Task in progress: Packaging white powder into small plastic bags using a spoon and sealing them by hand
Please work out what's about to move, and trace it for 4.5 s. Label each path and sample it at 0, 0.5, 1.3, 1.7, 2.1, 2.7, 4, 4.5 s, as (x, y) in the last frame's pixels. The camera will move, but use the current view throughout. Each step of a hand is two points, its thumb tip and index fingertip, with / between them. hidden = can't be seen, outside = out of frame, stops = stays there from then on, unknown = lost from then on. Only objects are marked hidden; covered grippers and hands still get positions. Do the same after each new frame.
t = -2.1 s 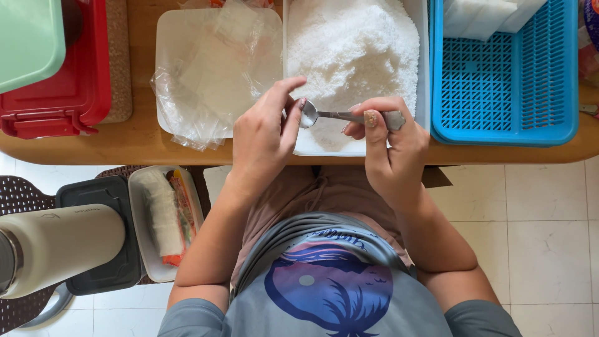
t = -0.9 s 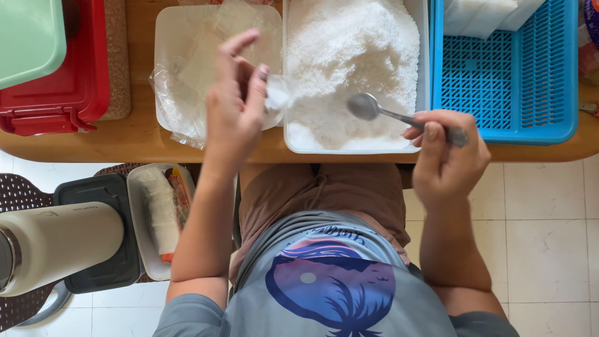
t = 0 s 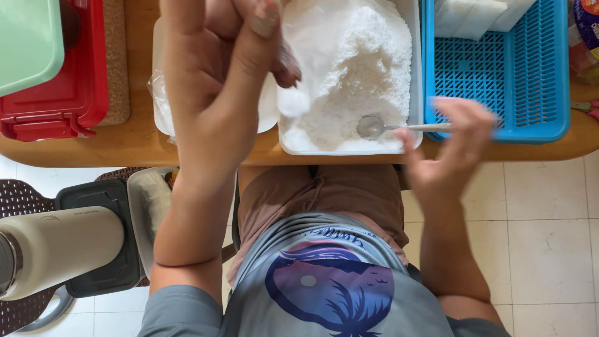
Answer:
small clear plastic bag of white powder: (299, 75) (334, 130) (330, 112) (346, 118) (349, 122) (320, 122) (337, 120) (333, 123)
left hand: (266, 11)/outside (282, 46)/(261, 1) (343, 147)/(348, 107) (336, 158)/(346, 121) (345, 156)/(354, 142) (338, 136)/(334, 82) (321, 155)/(324, 116) (317, 155)/(303, 141)
right hand: (394, 129)/(432, 104) (315, 176)/(310, 146) (382, 116)/(368, 92) (397, 68)/(388, 67) (446, 61)/(428, 60) (311, 157)/(322, 146) (337, 122)/(326, 114) (376, 108)/(372, 97)

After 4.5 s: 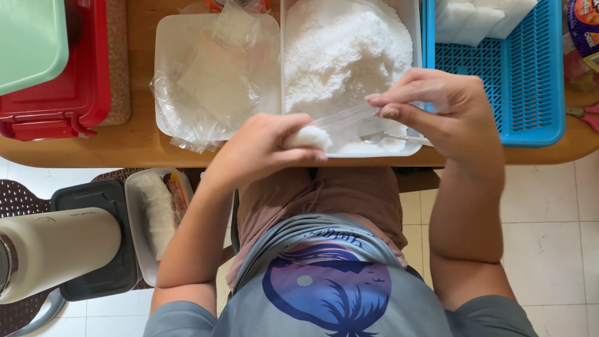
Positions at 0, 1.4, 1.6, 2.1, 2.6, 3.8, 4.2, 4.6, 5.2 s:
small clear plastic bag of white powder: (337, 126) (324, 121) (323, 122) (322, 120) (322, 119) (326, 107) (324, 115) (352, 102) (323, 102)
left hand: (321, 158)/(306, 144) (278, 110)/(267, 120) (280, 109)/(267, 119) (267, 105)/(263, 119) (259, 104)/(261, 119) (300, 131)/(285, 132) (333, 128)/(344, 122) (350, 128)/(363, 121) (334, 128)/(326, 61)
right hand: (380, 112)/(376, 101) (358, 122)/(366, 128) (353, 125)/(365, 130) (351, 126)/(360, 129) (350, 127)/(359, 129) (390, 85)/(391, 87) (414, 53)/(389, 15) (341, 94)/(329, 83) (334, 133)/(342, 140)

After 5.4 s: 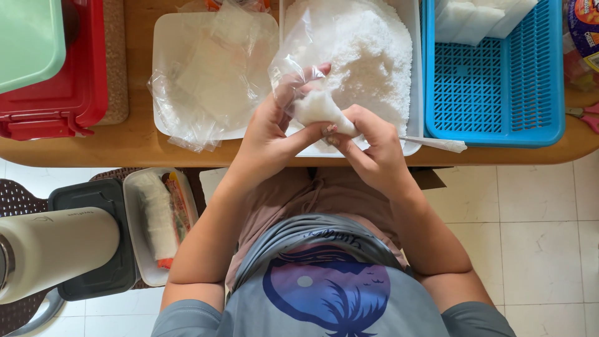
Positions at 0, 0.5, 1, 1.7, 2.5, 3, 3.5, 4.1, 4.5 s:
small clear plastic bag of white powder: (314, 101) (318, 94) (329, 106) (334, 109) (351, 134) (340, 130) (330, 124) (325, 124) (320, 121)
left hand: (330, 127)/(317, 78) (336, 132)/(324, 75) (333, 131)/(320, 70) (345, 137)/(338, 92) (340, 170)/(348, 140) (325, 155)/(310, 152) (294, 141)/(276, 140) (296, 130)/(265, 128) (282, 118)/(266, 120)
right hand: (334, 136)/(331, 134) (349, 133)/(350, 142) (352, 148)/(360, 158) (330, 145)/(331, 140) (393, 94)/(378, 91) (397, 120)/(395, 112) (375, 122)/(384, 116) (364, 123)/(379, 127) (356, 127)/(367, 129)

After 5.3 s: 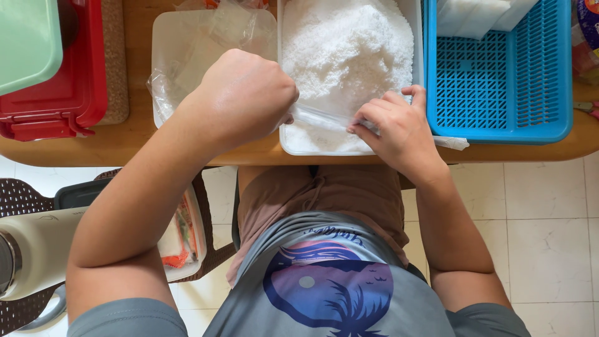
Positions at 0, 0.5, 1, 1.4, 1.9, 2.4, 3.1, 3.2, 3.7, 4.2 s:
left hand: (286, 116)/(262, 110) (278, 110)/(261, 115) (257, 100)/(259, 119) (257, 101)/(260, 119) (256, 100)/(260, 118) (260, 98)/(262, 117) (253, 101)/(258, 120) (252, 101)/(257, 119) (250, 105)/(255, 122) (259, 107)/(256, 123)
right hand: (350, 125)/(362, 129) (347, 127)/(361, 131) (344, 128)/(354, 132) (347, 126)/(346, 129) (344, 129)/(349, 132) (341, 129)/(349, 132) (346, 126)/(357, 126) stops

